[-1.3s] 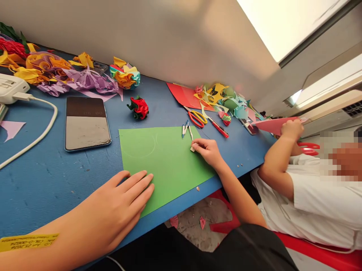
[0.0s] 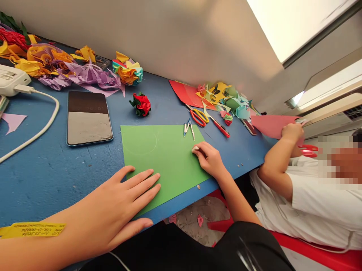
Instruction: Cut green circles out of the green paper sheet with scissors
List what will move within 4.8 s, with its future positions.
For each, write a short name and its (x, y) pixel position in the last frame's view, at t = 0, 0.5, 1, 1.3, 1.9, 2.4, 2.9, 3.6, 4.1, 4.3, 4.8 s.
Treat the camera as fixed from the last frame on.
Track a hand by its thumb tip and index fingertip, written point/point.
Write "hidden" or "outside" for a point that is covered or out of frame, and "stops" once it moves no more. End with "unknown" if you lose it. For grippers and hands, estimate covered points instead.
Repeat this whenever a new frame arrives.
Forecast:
small white eraser: (195, 149) (194, 151) (194, 155) (195, 156) (195, 153) (196, 158) (197, 158) (196, 159) (196, 159) (194, 154) (192, 144)
left hand: (155, 215)/(163, 191) (153, 212)/(162, 189) (151, 211)/(162, 190) (151, 211)/(161, 190) (151, 210)/(161, 189) (152, 210)/(161, 188) (152, 210)/(161, 189) (151, 209)/(161, 188) (149, 207)/(160, 188) stops
right hand: (195, 151)/(194, 153) (195, 151)/(192, 154) (193, 155)/(192, 159) (194, 156)/(193, 160) (193, 153)/(191, 156) (193, 160)/(193, 163) (194, 160)/(195, 163) (194, 158)/(197, 165) (193, 158)/(197, 164) (192, 153)/(194, 159) (188, 144)/(183, 147)

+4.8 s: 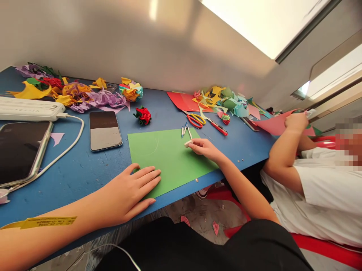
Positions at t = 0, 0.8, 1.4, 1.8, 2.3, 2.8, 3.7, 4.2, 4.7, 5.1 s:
small white eraser: (188, 144) (175, 135) stops
blue and silver drawing compass: (186, 131) (202, 126) (206, 149) (205, 150) (204, 154) (204, 146) (213, 146) (208, 156) (210, 157) (222, 150)
right hand: (185, 144)/(183, 147) (198, 114)/(197, 117) (212, 135)/(213, 135) (211, 137)/(209, 137) (207, 142)/(205, 141) (211, 135)/(212, 137) (222, 137)/(226, 144) (212, 141)/(227, 156) (217, 143)/(238, 156) (229, 139)/(242, 151)

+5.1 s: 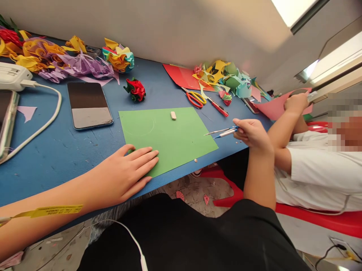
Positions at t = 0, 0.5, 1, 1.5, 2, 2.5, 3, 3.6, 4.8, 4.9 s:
blue and silver drawing compass: (222, 132) (217, 139) (219, 138) (219, 139) (220, 138) (220, 139) (220, 139) (210, 140) (211, 127) (210, 127)
right hand: (232, 120)/(244, 132) (224, 128)/(233, 139) (225, 127)/(234, 139) (229, 126)/(240, 139) (230, 124)/(241, 138) (231, 126)/(243, 139) (231, 126)/(242, 139) (222, 130)/(241, 143) (224, 121)/(223, 121) (224, 122)/(222, 121)

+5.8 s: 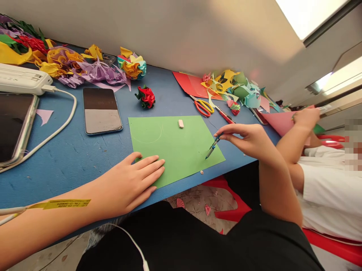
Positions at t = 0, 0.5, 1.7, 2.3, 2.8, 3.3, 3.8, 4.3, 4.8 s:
blue and silver drawing compass: (213, 146) (211, 144) (216, 135) (222, 139) (225, 148) (216, 142) (192, 91) (183, 104) (180, 104)
left hand: (155, 184)/(165, 172) (155, 185)/(165, 172) (155, 186)/(165, 172) (156, 185)/(165, 170) (156, 185)/(164, 171) (156, 185)/(164, 171) (156, 188)/(163, 173) (153, 205)/(159, 180) (148, 194)/(163, 176)
right hand: (223, 136)/(217, 136) (219, 131)/(217, 131) (229, 126)/(230, 132) (237, 132)/(235, 137) (237, 143)/(246, 153) (223, 135)/(238, 150) (194, 89)/(192, 100) (191, 97)/(190, 108) (172, 121)/(171, 107)

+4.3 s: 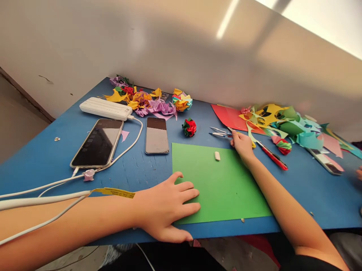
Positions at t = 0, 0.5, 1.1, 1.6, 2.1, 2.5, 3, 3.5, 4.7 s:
green paper sheet: (215, 183) (215, 183) (215, 183) (215, 183) (215, 183) (215, 183) (223, 185) (226, 196) (248, 100)
scissors with red and yellow handles: (249, 140) (249, 140) (249, 140) (244, 139) (259, 134) (265, 137) (276, 135) (280, 138) (281, 146)
left hand: (191, 238)/(196, 210) (186, 223)/(202, 208) (184, 192)/(193, 187) (179, 171)/(184, 168) (190, 162)/(187, 147) (200, 168)/(192, 139) (201, 166)/(192, 149) (206, 142)/(199, 145) (173, 53)/(167, 60)
right hand: (232, 128)/(228, 138) (210, 149)/(211, 136) (234, 138)/(235, 137) (238, 141)/(241, 138) (243, 134)/(257, 133) (240, 131)/(246, 132) (256, 125)/(245, 134) (269, 125)/(244, 132) (266, 124)/(240, 132)

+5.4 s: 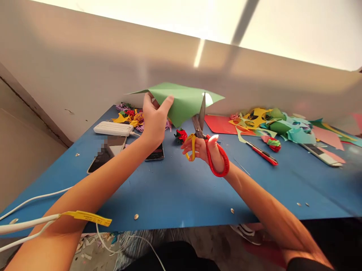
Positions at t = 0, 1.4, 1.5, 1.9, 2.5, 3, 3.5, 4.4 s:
green paper sheet: (180, 99) (178, 125) (175, 131) (170, 136) stops
scissors with red and yellow handles: (201, 138) (200, 149) (199, 151) (197, 154) stops
left hand: (173, 95)/(165, 94) (195, 132)/(189, 139) (194, 135)/(186, 144) (192, 140)/(185, 149) (192, 142)/(187, 143) (192, 142)/(187, 149) (192, 143)/(187, 142) (192, 140)/(185, 152)
right hand: (215, 134)/(186, 147) (217, 143)/(184, 160) (215, 146)/(183, 165) (213, 148)/(184, 168) (212, 149)/(183, 168) (213, 150)/(185, 169) (212, 150)/(188, 168) (210, 151)/(187, 167)

